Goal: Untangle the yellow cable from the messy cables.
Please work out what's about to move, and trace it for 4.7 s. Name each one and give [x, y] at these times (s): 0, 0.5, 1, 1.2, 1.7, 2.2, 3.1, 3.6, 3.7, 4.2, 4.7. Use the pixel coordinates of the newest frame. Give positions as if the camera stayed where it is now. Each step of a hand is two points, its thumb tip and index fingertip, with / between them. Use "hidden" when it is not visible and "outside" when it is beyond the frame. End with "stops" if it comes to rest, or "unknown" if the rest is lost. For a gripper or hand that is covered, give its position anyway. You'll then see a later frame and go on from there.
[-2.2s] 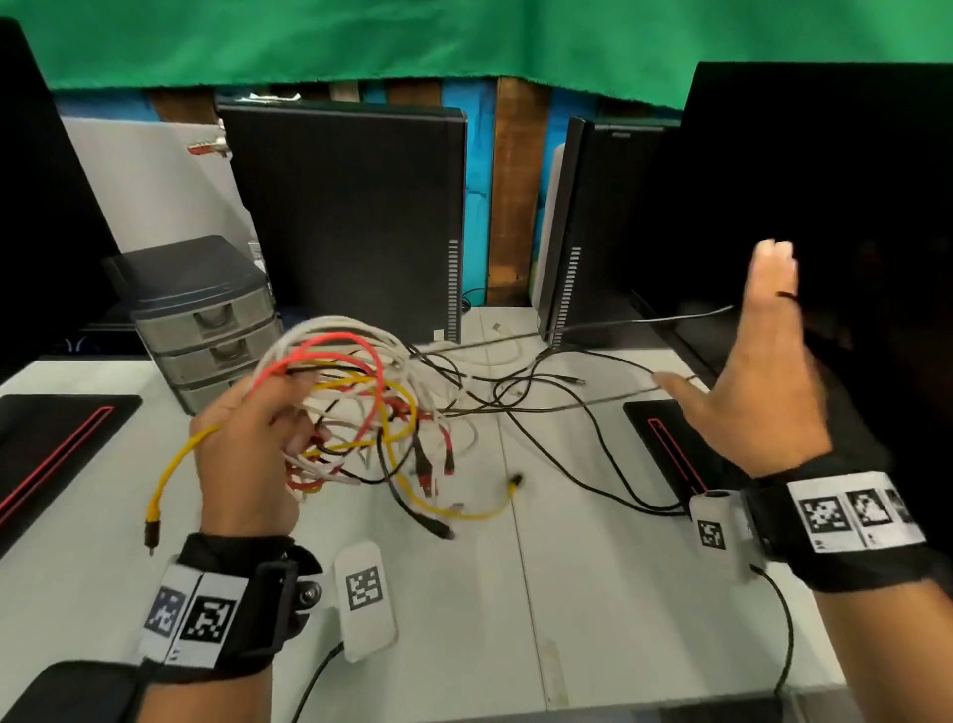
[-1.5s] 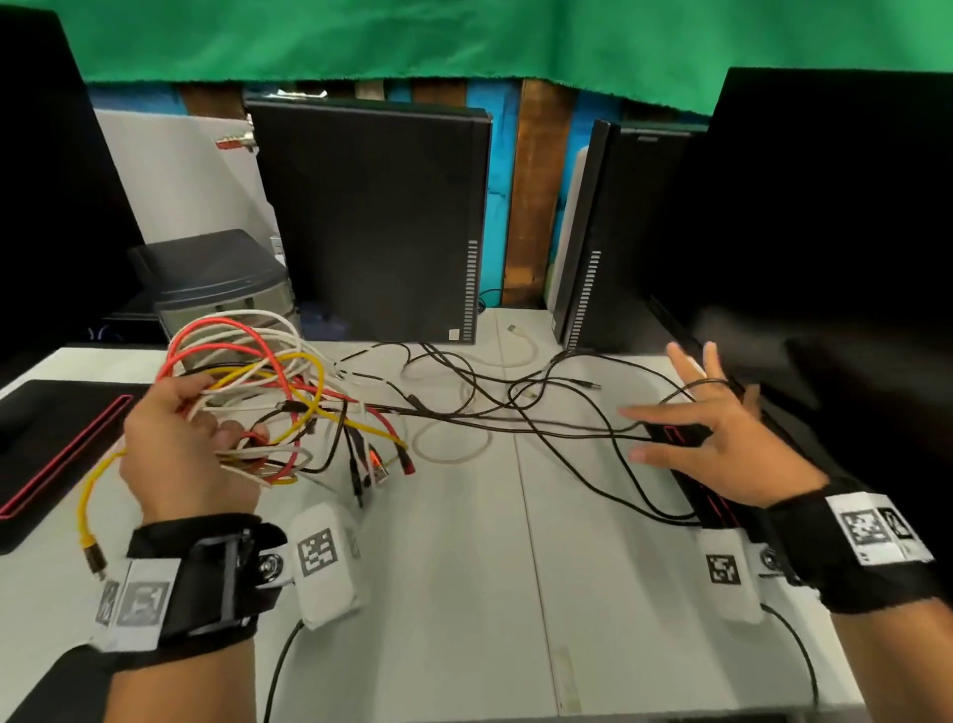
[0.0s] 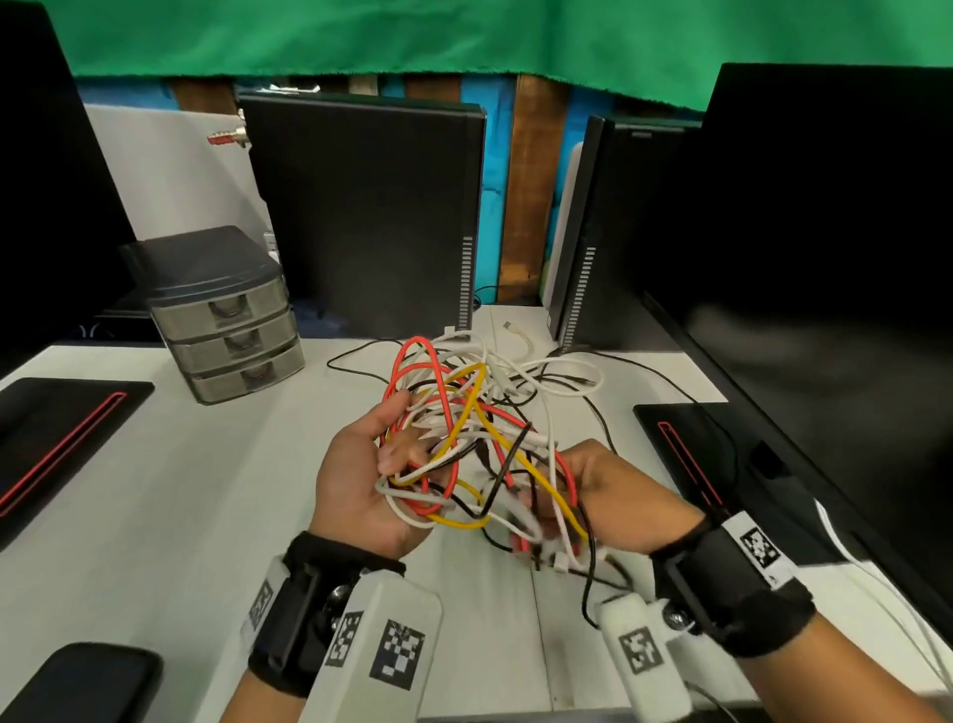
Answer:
tangled bundle of cables: [465, 440] [412, 408] [427, 414] [428, 416] [464, 425] [490, 427] [486, 428] [497, 419] [482, 423] [475, 408] [507, 404]
yellow cable: [474, 417] [424, 408] [436, 409] [444, 419] [495, 434] [509, 448] [468, 451] [477, 439] [475, 438] [475, 416] [479, 418]
black cable: [499, 470] [450, 460] [480, 455] [481, 464] [526, 478] [542, 469] [516, 442] [527, 436] [535, 422] [606, 328] [551, 525]
left hand: [408, 389]/[391, 426] [347, 367]/[326, 422] [364, 368]/[346, 426] [366, 364]/[358, 403] [396, 364]/[426, 376] [440, 379]/[469, 382] [486, 395]/[491, 383] [504, 418]/[498, 390] [483, 408]/[478, 390] [467, 402]/[462, 386] [510, 399]/[503, 392]
right hand: [520, 493]/[519, 519] [633, 397]/[652, 430] [555, 425]/[552, 455] [537, 444]/[511, 470] [580, 439]/[546, 436] [641, 377]/[627, 393] [516, 455]/[501, 431] [541, 443]/[543, 453] [550, 437]/[555, 442] [738, 290]/[721, 313] [530, 447]/[556, 453]

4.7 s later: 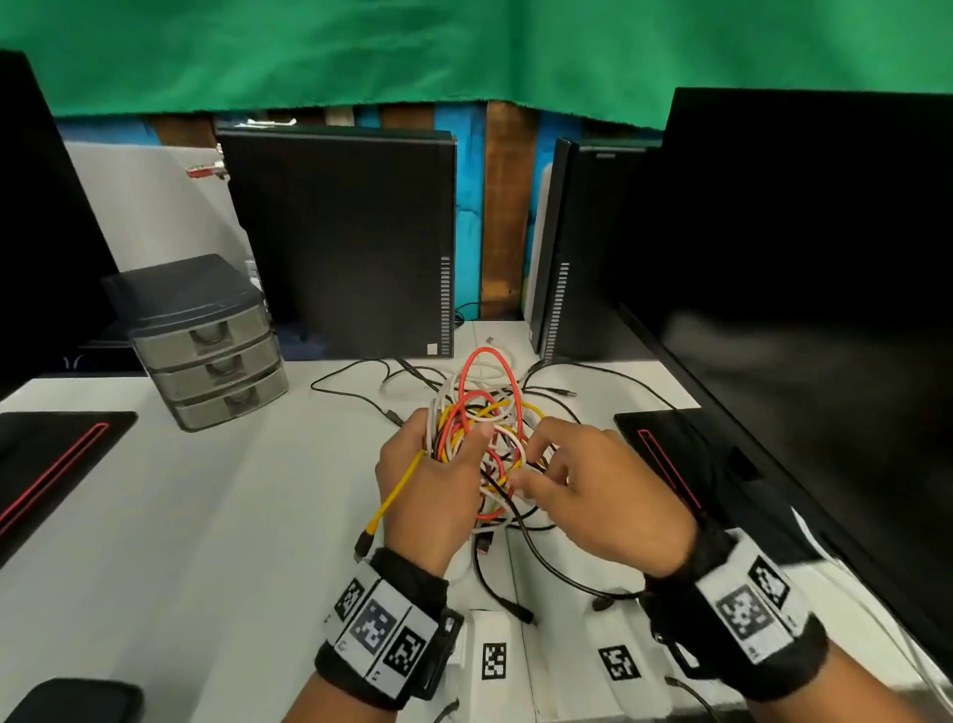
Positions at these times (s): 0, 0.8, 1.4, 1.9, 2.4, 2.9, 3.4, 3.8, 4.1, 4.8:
tangled bundle of cables: [481, 425] [389, 415] [458, 409] [384, 419] [273, 405] [381, 388] [452, 436] [486, 473] [494, 490] [487, 497]
yellow cable: [454, 440] [380, 423] [428, 427] [383, 429] [285, 416] [411, 397] [489, 465] [519, 503] [516, 521] [502, 527]
black cable: [529, 544] [562, 361] [480, 457] [559, 322] [467, 481] [465, 515] [489, 548] [496, 570] [523, 581] [590, 404]
left hand: [485, 419]/[477, 413] [388, 401]/[381, 403] [467, 414]/[457, 415] [387, 404]/[377, 416] [272, 386]/[251, 377] [337, 376]/[357, 354] [426, 406]/[443, 386] [450, 438]/[473, 420] [489, 471]/[492, 450] [483, 478]/[499, 473]
right hand: [504, 467]/[531, 472] [672, 348]/[664, 366] [473, 498]/[469, 480] [671, 318]/[651, 347] [691, 367]/[718, 317] [482, 438]/[472, 438] [596, 353]/[585, 361] [533, 449]/[503, 432] [553, 411]/[546, 420] [685, 300]/[656, 307]

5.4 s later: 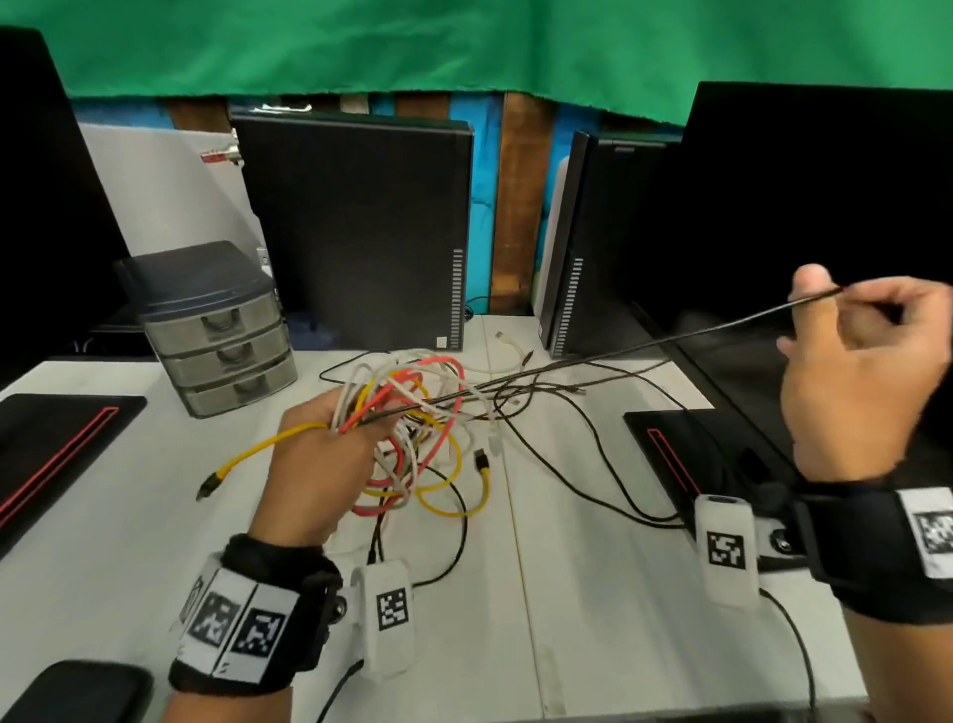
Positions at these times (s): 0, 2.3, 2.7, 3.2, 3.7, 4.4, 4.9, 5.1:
tangled bundle of cables: [410, 429] [357, 431] [428, 426] [461, 483] [415, 431] [388, 427] [395, 346] [391, 308]
yellow cable: [424, 455] [383, 468] [428, 464] [462, 498] [433, 445] [403, 456] [398, 361] [401, 336]
black cable: [596, 358] [563, 500] [519, 502] [536, 553] [531, 379] [639, 366] [579, 349] [446, 395]
left hand: [396, 409]/[409, 397] [338, 421]/[350, 410] [419, 405]/[424, 389] [466, 428]/[489, 426] [386, 378]/[399, 408] [390, 424]/[380, 395] [393, 287]/[403, 303] [376, 230]/[359, 271]
right hand: [819, 264]/[858, 286] [800, 280]/[794, 290] [520, 401]/[505, 380] [491, 447]/[473, 414] [620, 341]/[621, 343] [763, 279]/[766, 292] [547, 216]/[545, 225] [467, 277]/[476, 224]

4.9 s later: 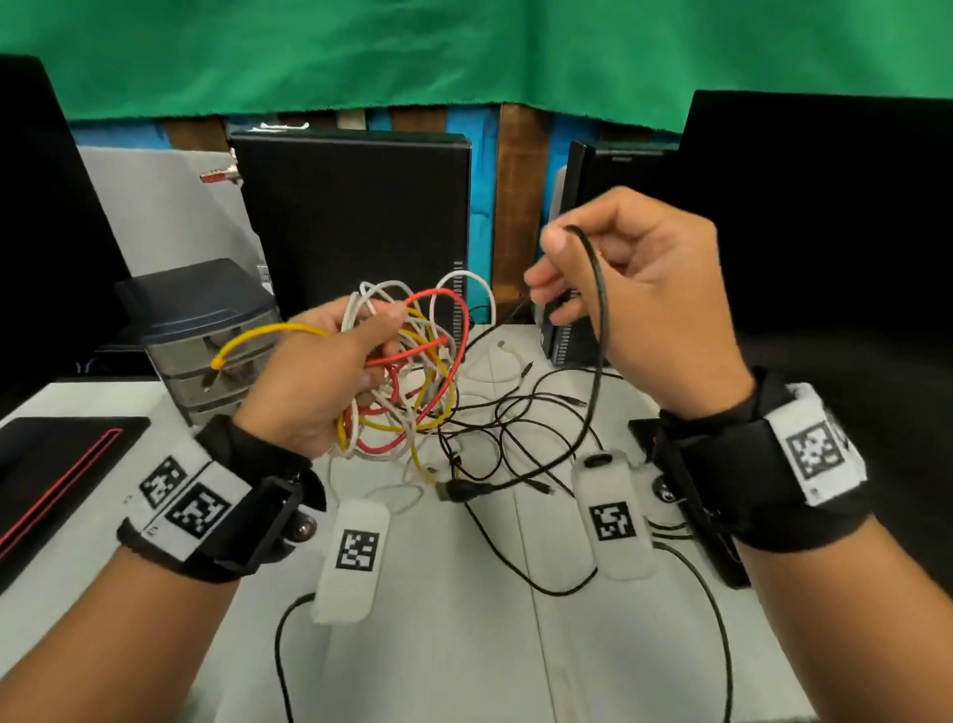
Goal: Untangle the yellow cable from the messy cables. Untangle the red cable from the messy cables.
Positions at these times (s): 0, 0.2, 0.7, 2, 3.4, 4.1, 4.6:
tangled bundle of cables: [399, 365] [395, 330] [318, 312] [384, 371] [401, 403] [405, 408] [407, 429]
yellow cable: [402, 380] [406, 357] [335, 334] [407, 402] [513, 364] [447, 433] [429, 414]
black cable: [593, 388] [457, 431] [499, 578] stops
left hand: [396, 306]/[406, 322] [378, 252]/[362, 295] [258, 228]/[248, 271] [339, 306]/[381, 309] [371, 330]/[386, 346] [393, 361]/[422, 347] [418, 424]/[440, 375]
right hand: [550, 235]/[548, 244] [470, 296]/[478, 243] [527, 273]/[518, 285] [493, 467]/[491, 427] [642, 347]/[619, 364] [595, 348]/[573, 364] [454, 425]/[444, 428]

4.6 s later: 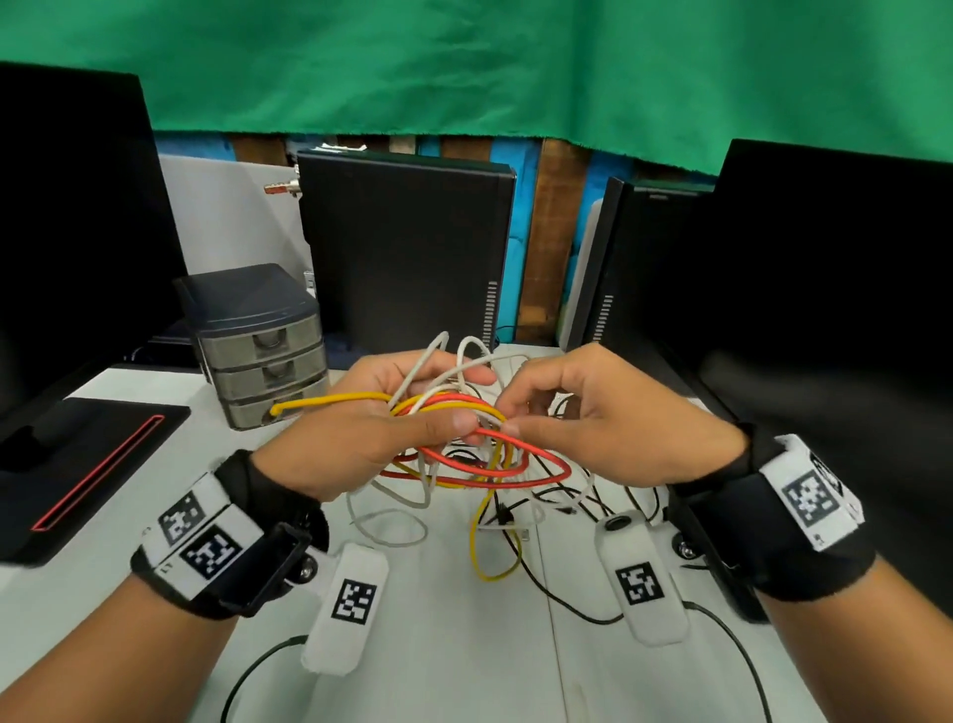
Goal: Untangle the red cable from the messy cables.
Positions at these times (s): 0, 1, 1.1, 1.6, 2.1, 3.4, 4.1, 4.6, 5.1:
tangled bundle of cables: [459, 425] [461, 463] [460, 454] [426, 422] [401, 393] [415, 407] [421, 378] [418, 341] [336, 352]
yellow cable: [479, 413] [532, 367] [548, 351] [592, 330] [540, 399] [456, 515] [493, 343] [547, 270] [608, 207]
left hand: [472, 420]/[494, 377] [464, 409]/[462, 437] [452, 404]/[452, 429] [415, 377]/[425, 397] [392, 342]/[417, 355] [402, 332]/[419, 349] [381, 328]/[405, 338] [351, 315]/[374, 318] [255, 338]/[271, 341]
right hand: [500, 426]/[490, 427] [583, 290]/[615, 301] [610, 249]/[629, 275] [670, 195]/[635, 265] [582, 459]/[570, 432] [482, 345]/[473, 363] [536, 279]/[530, 289] [676, 178]/[675, 182] unknown

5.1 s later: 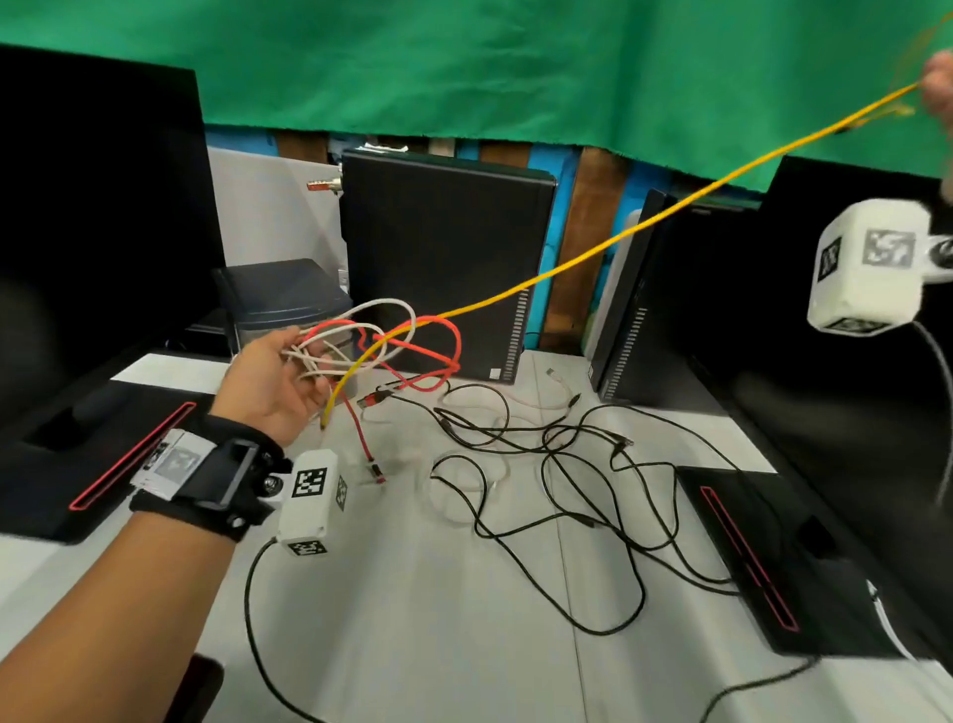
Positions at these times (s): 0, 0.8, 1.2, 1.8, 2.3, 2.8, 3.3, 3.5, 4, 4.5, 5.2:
tangled bundle of cables: [372, 350] [429, 394] [438, 398] [426, 403] [418, 378] [424, 436] [395, 438] [404, 434] [436, 435] [425, 394] [359, 358]
yellow cable: [655, 221] [720, 445] [647, 393] [569, 390] [696, 341] [622, 241] [683, 419] [806, 429] [693, 386] [620, 406] [620, 406]
left hand: [296, 333]/[312, 337] [391, 320]/[395, 345] [401, 313]/[408, 344] [373, 308]/[373, 340] [350, 318]/[344, 332] [421, 360]/[419, 379] [388, 346]/[377, 373] [397, 351]/[395, 369] [438, 353]/[429, 380] [422, 347]/[384, 368] [342, 337]/[283, 330]

